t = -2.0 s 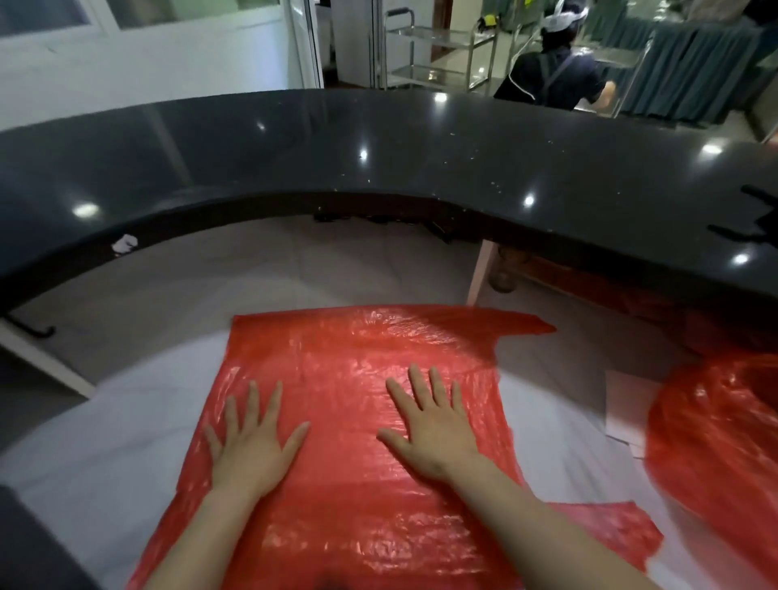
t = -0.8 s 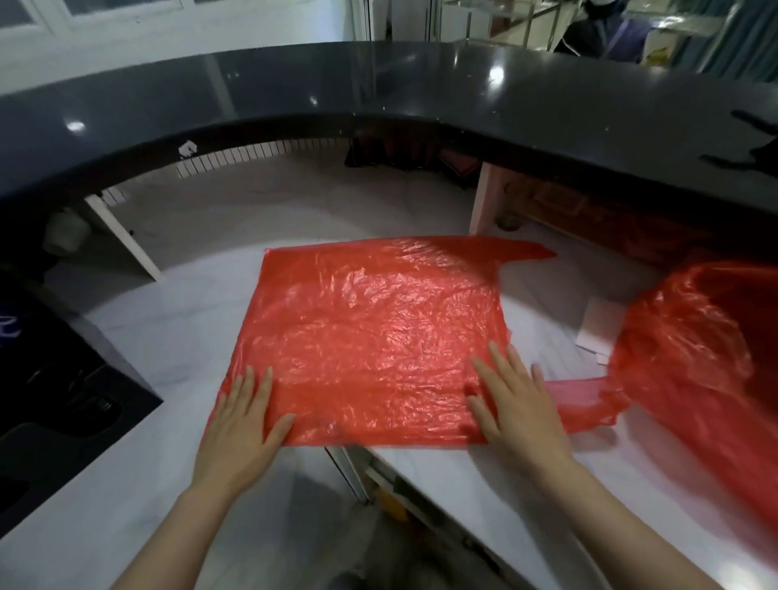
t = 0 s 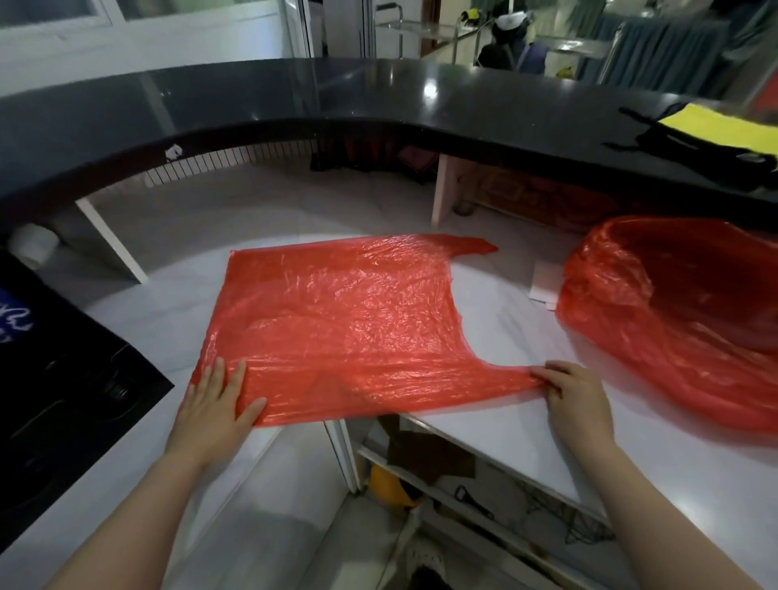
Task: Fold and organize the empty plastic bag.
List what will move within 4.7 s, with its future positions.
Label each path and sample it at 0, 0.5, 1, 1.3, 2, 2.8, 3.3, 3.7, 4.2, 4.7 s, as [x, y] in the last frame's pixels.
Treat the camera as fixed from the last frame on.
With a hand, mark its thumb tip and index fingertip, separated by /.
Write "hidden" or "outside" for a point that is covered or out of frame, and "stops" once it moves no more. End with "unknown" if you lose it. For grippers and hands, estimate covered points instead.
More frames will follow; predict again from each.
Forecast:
red plastic bag: [338, 331] [339, 335] [343, 327] [347, 314] [318, 308] [350, 286] [358, 287] [348, 282] [347, 295] [347, 301]
left hand: [262, 396]/[235, 354] [289, 420]/[262, 366] [275, 436]/[258, 404] [225, 411]/[235, 398] [171, 332]/[187, 348] [178, 310]/[203, 316] [227, 323]/[239, 325] [225, 307]/[237, 306] [231, 336]/[203, 297] [302, 304]/[277, 281]
right hand: [551, 388]/[534, 373] [412, 427]/[406, 372] [427, 344]/[419, 347] [458, 324]/[444, 326] [439, 329]/[460, 307] [438, 271]/[459, 263] [448, 270]/[458, 269] [452, 268]/[446, 261] [446, 267]/[451, 258] [443, 276]/[445, 267]

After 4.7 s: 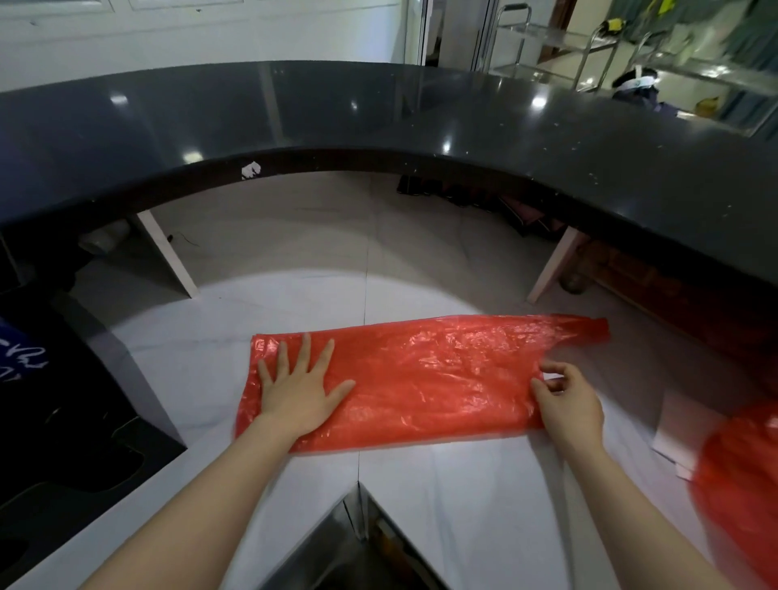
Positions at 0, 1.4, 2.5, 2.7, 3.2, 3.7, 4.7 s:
red plastic bag: [405, 382] [405, 382] [400, 387] [398, 389] [404, 391] [389, 389] [527, 417]
left hand: [352, 376]/[329, 335] [351, 381]/[326, 335] [348, 382]/[324, 336] [345, 382]/[321, 336] [329, 367]/[309, 328] [335, 398]/[312, 350] [405, 425]/[408, 380]
right hand: [534, 380]/[539, 369] [558, 390]/[552, 395] [378, 382]/[382, 339] [441, 364]/[451, 330] [506, 344]/[525, 322] [417, 397]/[433, 356] [497, 484]/[520, 439]

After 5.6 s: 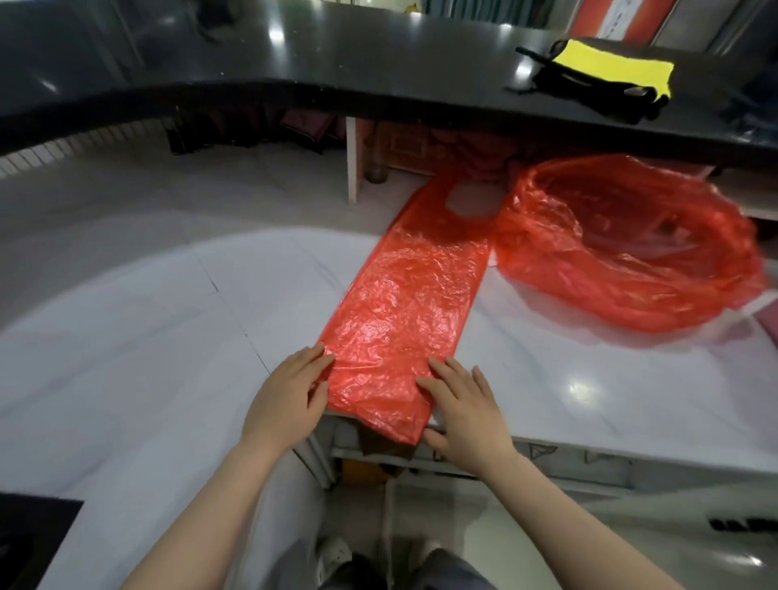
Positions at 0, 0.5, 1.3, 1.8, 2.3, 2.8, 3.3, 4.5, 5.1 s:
red plastic bag: [407, 310] [425, 320] [410, 331] [409, 333] [408, 325] [408, 322] [410, 334] [419, 340] [419, 342]
left hand: [321, 380]/[329, 353] [325, 437]/[351, 389] [362, 402]/[359, 415] [354, 389]/[342, 386] [433, 407]/[409, 356] [437, 406]/[410, 355] [376, 430]/[378, 378] [445, 419]/[425, 362] [400, 422]/[407, 368]
right hand: [414, 426]/[418, 377] [471, 404]/[444, 388] [480, 380]/[476, 374] [470, 385]/[479, 373] [471, 389]/[464, 386] [447, 406]/[443, 354] [458, 439]/[447, 368] [483, 380]/[485, 341] [465, 440]/[454, 364]

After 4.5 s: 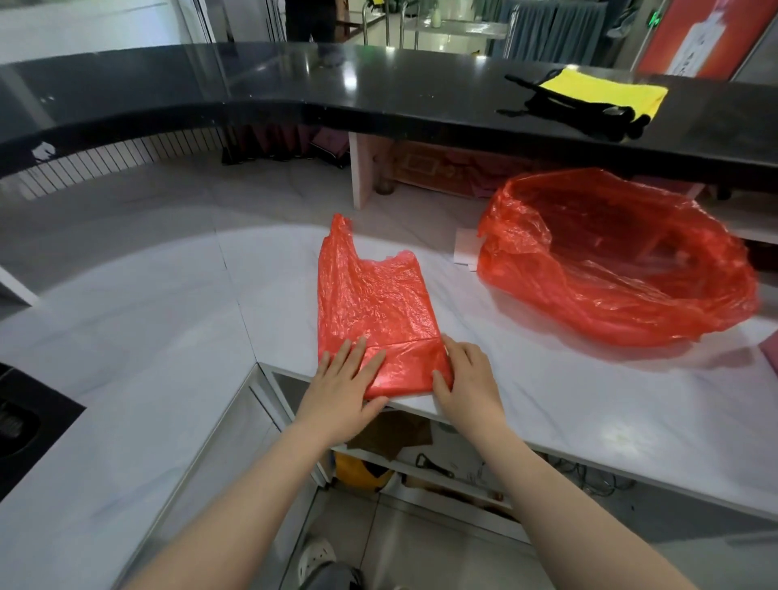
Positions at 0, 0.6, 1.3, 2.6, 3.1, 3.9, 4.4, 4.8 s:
red plastic bag: [378, 320] [379, 322] [389, 329] [394, 344] [403, 352] [404, 355] [401, 366] [404, 351]
left hand: [390, 393]/[381, 340] [353, 393]/[365, 345] [338, 353]/[321, 342] [341, 373]/[349, 367] [358, 354]/[347, 332] [409, 394]/[408, 343] [349, 393]/[362, 354] [351, 347]/[348, 333]
right hand: [435, 366]/[444, 332] [403, 414]/[412, 348] [442, 359]/[453, 343] [443, 398]/[439, 372] [455, 372]/[472, 339] [431, 385]/[435, 342] [430, 411]/[432, 364] [445, 370]/[461, 350]

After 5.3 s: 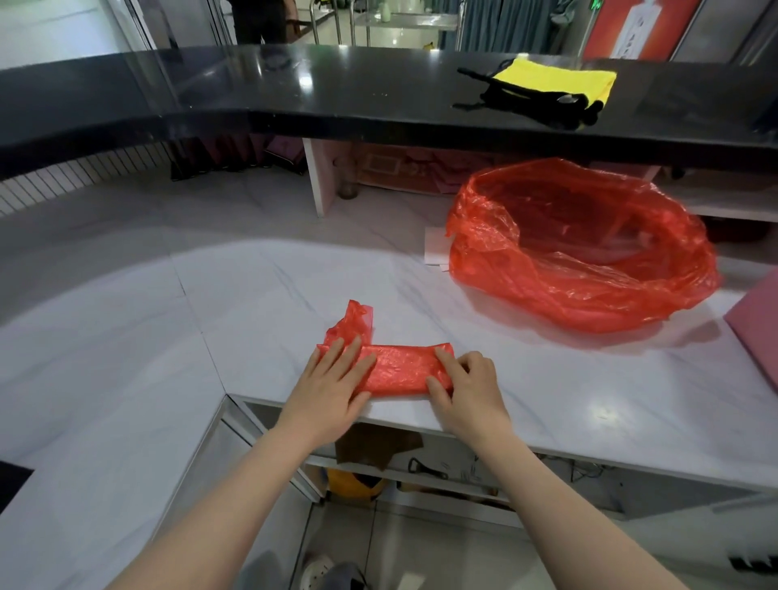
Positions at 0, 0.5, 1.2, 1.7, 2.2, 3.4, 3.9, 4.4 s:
red plastic bag: [387, 369] [380, 381] [383, 371] [386, 374] [372, 350] [307, 298] stops
red plastic bag: [580, 246] [580, 246] [580, 246] [580, 246] [580, 246] [583, 245] [568, 217] [507, 212]
left hand: [372, 388]/[374, 344] [347, 424]/[354, 361] [334, 363]/[305, 333] [375, 394]/[366, 347] [362, 366]/[354, 323] [441, 246]/[433, 211] [436, 263]/[422, 226] [404, 238]/[345, 172]
right hand: [430, 372]/[440, 344] [411, 436]/[411, 360] [441, 370]/[456, 348] [431, 381]/[431, 341] [402, 361]/[380, 333] [532, 284]/[532, 247] [519, 215]/[509, 208] [503, 127]/[498, 120]

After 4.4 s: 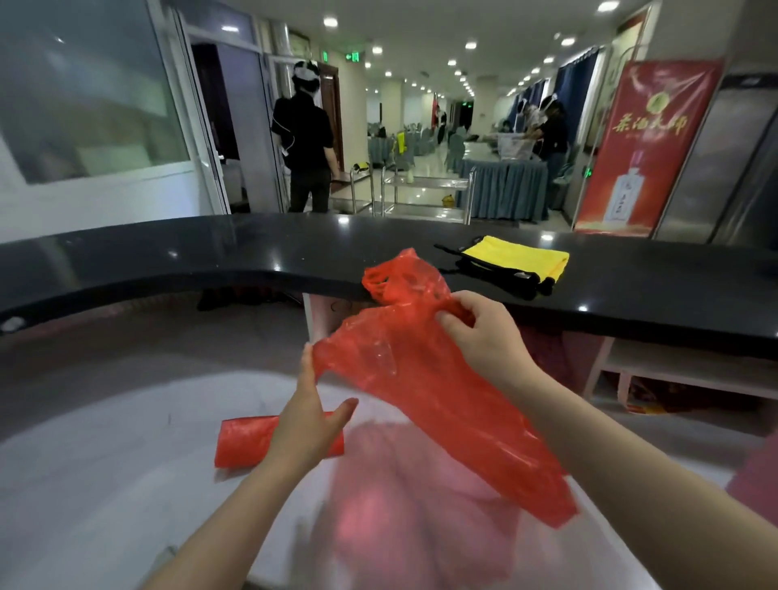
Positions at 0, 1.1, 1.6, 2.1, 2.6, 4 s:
red plastic bag: [444, 383] [361, 428] [405, 429] [427, 416] [406, 393] [388, 451]
left hand: [356, 397]/[309, 338] [286, 513]/[279, 482] [337, 467]/[336, 487] [369, 460]/[374, 425] [215, 420]/[232, 386] [260, 504]/[267, 483]
right hand: [436, 314]/[433, 307] [400, 288]/[383, 318] [423, 500]/[414, 479] [470, 451]/[468, 443] [624, 436]/[604, 413] [482, 500]/[473, 474]

